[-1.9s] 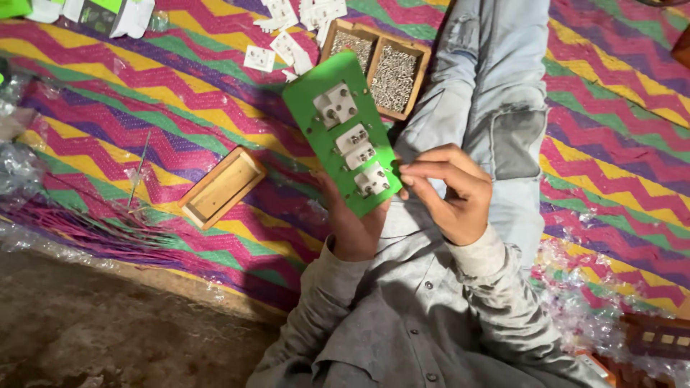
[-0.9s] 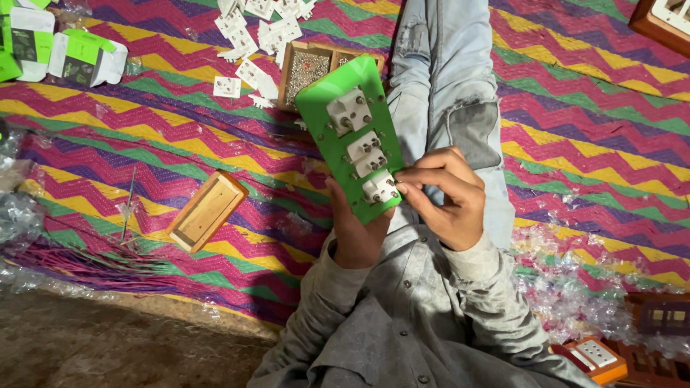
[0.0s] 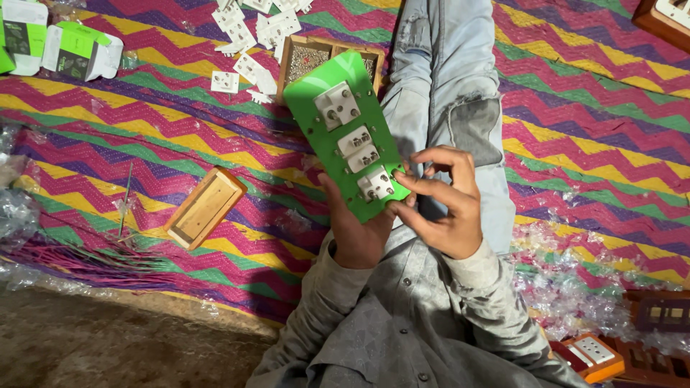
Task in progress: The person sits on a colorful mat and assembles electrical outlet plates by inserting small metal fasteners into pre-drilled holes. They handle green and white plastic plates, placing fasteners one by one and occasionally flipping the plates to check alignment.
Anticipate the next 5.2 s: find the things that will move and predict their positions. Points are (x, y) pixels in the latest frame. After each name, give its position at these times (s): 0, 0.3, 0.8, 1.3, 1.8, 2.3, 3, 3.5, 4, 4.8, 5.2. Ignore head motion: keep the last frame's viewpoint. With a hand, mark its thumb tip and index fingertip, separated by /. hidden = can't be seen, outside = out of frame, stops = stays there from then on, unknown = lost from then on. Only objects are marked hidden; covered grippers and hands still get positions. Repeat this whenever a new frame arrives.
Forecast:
green outlet plate with white sockets: (345, 135) (342, 135) (351, 137) (351, 135) (353, 136) (350, 136) (354, 136) (354, 135) (355, 137) (403, 163) (395, 163)
left hand: (317, 175)/(375, 151) (314, 175)/(376, 152) (325, 177)/(373, 152) (326, 177)/(371, 149) (326, 177)/(368, 147) (325, 180)/(365, 151) (329, 183)/(373, 153) (329, 183)/(381, 157) (330, 183)/(370, 154) (399, 212)/(340, 175) (394, 200)/(337, 173)
right hand: (393, 204)/(400, 176) (390, 207)/(401, 185) (394, 204)/(405, 180) (396, 204)/(403, 178) (396, 203)/(404, 180) (395, 208)/(406, 178) (400, 206)/(413, 182) (400, 201)/(416, 193) (398, 207)/(413, 179) (427, 198)/(418, 168) (418, 180)/(409, 164)

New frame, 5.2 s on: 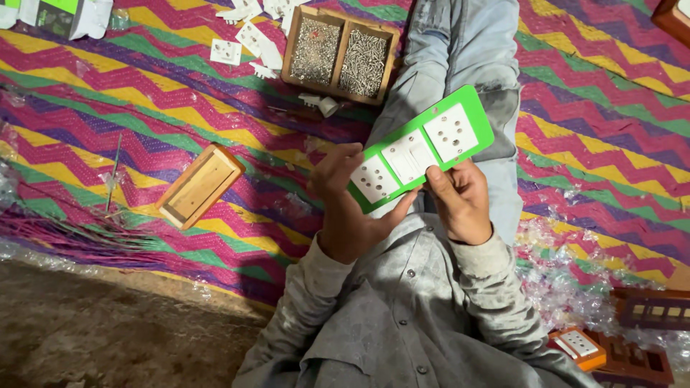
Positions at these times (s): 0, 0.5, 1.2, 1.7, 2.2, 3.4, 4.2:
green outlet plate with white sockets: (415, 152) (415, 151) (404, 171) (244, 146) (159, 192) (380, 126) (550, 231)
wooden outlet back box: (201, 185) (201, 185) (201, 185) (201, 185) (168, 178) (330, 78) (534, 216)
left hand: (411, 190)/(358, 159) (370, 221)/(343, 156) (386, 190)/(387, 178) (275, 149)/(297, 150) (292, 156)/(283, 144) (279, 167)/(267, 175) (290, 148)/(283, 160)
right hand: (435, 171)/(426, 153) (444, 167)/(427, 160) (438, 143)/(429, 148) (293, 167)/(245, 105) (169, 202)/(115, 192) (359, 162)/(432, 113) (523, 231)/(572, 235)

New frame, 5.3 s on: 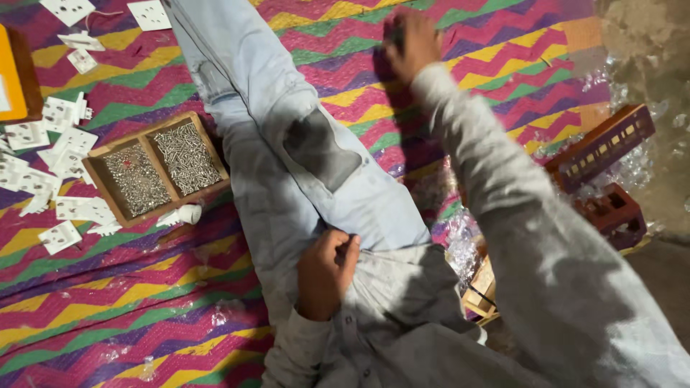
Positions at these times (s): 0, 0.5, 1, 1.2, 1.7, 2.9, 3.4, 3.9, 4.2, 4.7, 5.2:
wooden outlet back box: hidden hidden outside (387, 17) (177, 266) (141, 358) stops
white faceplate with three cutouts: hidden hidden outside (406, 28) (214, 267) (157, 279) (121, 296) (140, 287) (157, 267) (188, 254) (191, 262)
white square socket module: hidden hidden hidden hidden hidden hidden hidden (61, 280) (114, 343) (152, 318) (177, 293)
left hand: (357, 239)/(346, 244) (361, 234)/(348, 242) (356, 227)/(345, 236) (334, 225)/(324, 225) (163, 312)/(171, 290) (151, 308)/(163, 284) (105, 363)/(112, 328) (120, 340)/(122, 316) (136, 324)/(129, 289) (165, 305)/(154, 274) (169, 302)/(150, 281)

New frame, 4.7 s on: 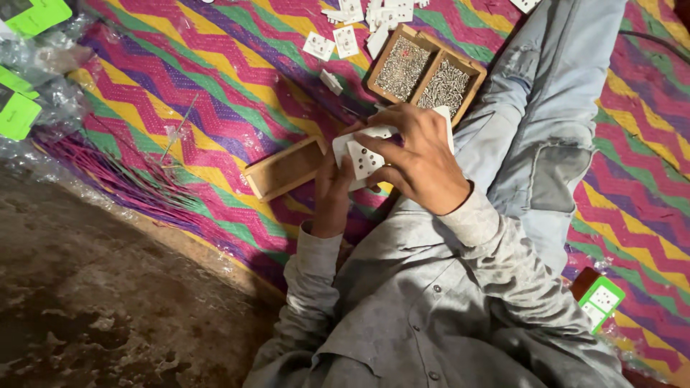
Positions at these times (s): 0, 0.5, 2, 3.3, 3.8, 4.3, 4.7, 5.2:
white faceplate with three cutouts: (392, 147) (387, 152) (437, 174) (435, 177) (440, 174) (449, 180) (474, 188) (490, 188)
white square socket module: (367, 157) (355, 160) (400, 183) (404, 186) (397, 181) (404, 186) (432, 190) (442, 186)
left hand: (345, 157)/(354, 133) (350, 158)/(348, 134) (393, 184)/(399, 154) (402, 185)/(408, 152) (389, 180)/(391, 146) (397, 183)/(402, 148) (423, 192)/(397, 146) (448, 224)/(436, 168)
right hand: (370, 180)/(357, 136) (448, 94)/(453, 83) (516, 93)/(523, 92) (437, 170)/(467, 149) unknown

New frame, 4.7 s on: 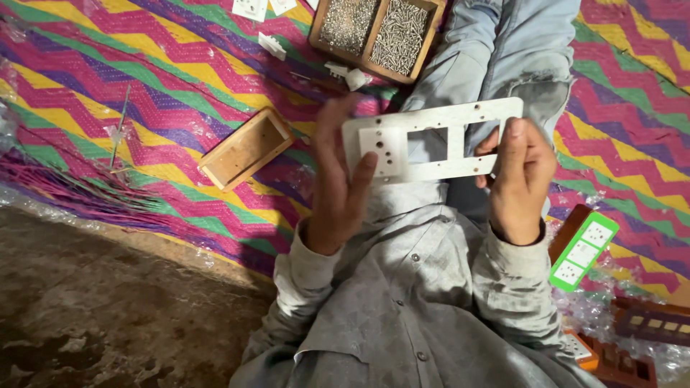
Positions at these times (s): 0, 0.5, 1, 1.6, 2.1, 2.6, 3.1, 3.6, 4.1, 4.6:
white faceplate with three cutouts: (432, 141) (452, 138) (413, 129) (259, 102) (275, 96) (316, 91) (382, 103) (393, 107) (393, 106) (356, 95)
white square socket module: (383, 152) (399, 144) (365, 144) (295, 138) (313, 139) (346, 140) (403, 160) (411, 166) (412, 166) (372, 158)
left hand: (372, 156)/(338, 108) (413, 184)/(388, 125) (399, 176)/(356, 113) (255, 155)/(277, 118) (261, 146)/(300, 108) (293, 139)/(352, 111) (349, 146)/(406, 136) (358, 151)/(398, 134) (358, 151)/(398, 138) (332, 139)/(372, 118)
right hand: (518, 127)/(490, 149) (532, 125)/(502, 149) (473, 102)/(452, 131) (336, 45)/(342, 35) (341, 27)/(343, 23) (398, 102)/(397, 94) (440, 165)/(446, 154) (445, 168)/(453, 154) (443, 168)/(453, 156) (422, 167)/(431, 155)

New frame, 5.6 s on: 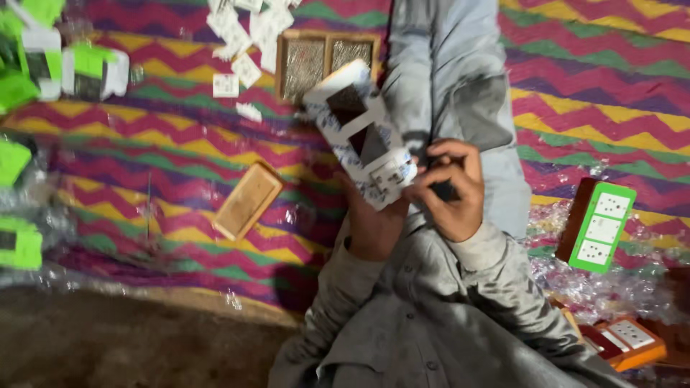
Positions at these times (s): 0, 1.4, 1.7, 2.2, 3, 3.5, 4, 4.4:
white faceplate with three cutouts: (359, 134) (368, 132) (390, 131) (346, 130) (281, 139) (279, 140) (298, 136) (319, 137)
white square socket module: (389, 172) (396, 180) (390, 176) (364, 179) (310, 184) (309, 186) (327, 183) (340, 185)
left hand: (340, 174)/(393, 157) (394, 183)/(391, 159) (399, 180)/(383, 153) (359, 177)/(362, 158) (306, 181)/(308, 171) (306, 184)/(304, 166) (326, 182)/(323, 166) (345, 185)/(338, 166)
right hand: (412, 188)/(417, 176) (404, 187)/(418, 173) (398, 211)/(414, 166) (391, 174)/(381, 147) (330, 74)/(328, 67) (332, 69)/(333, 60) (357, 186)/(356, 172) (363, 182)/(368, 169)

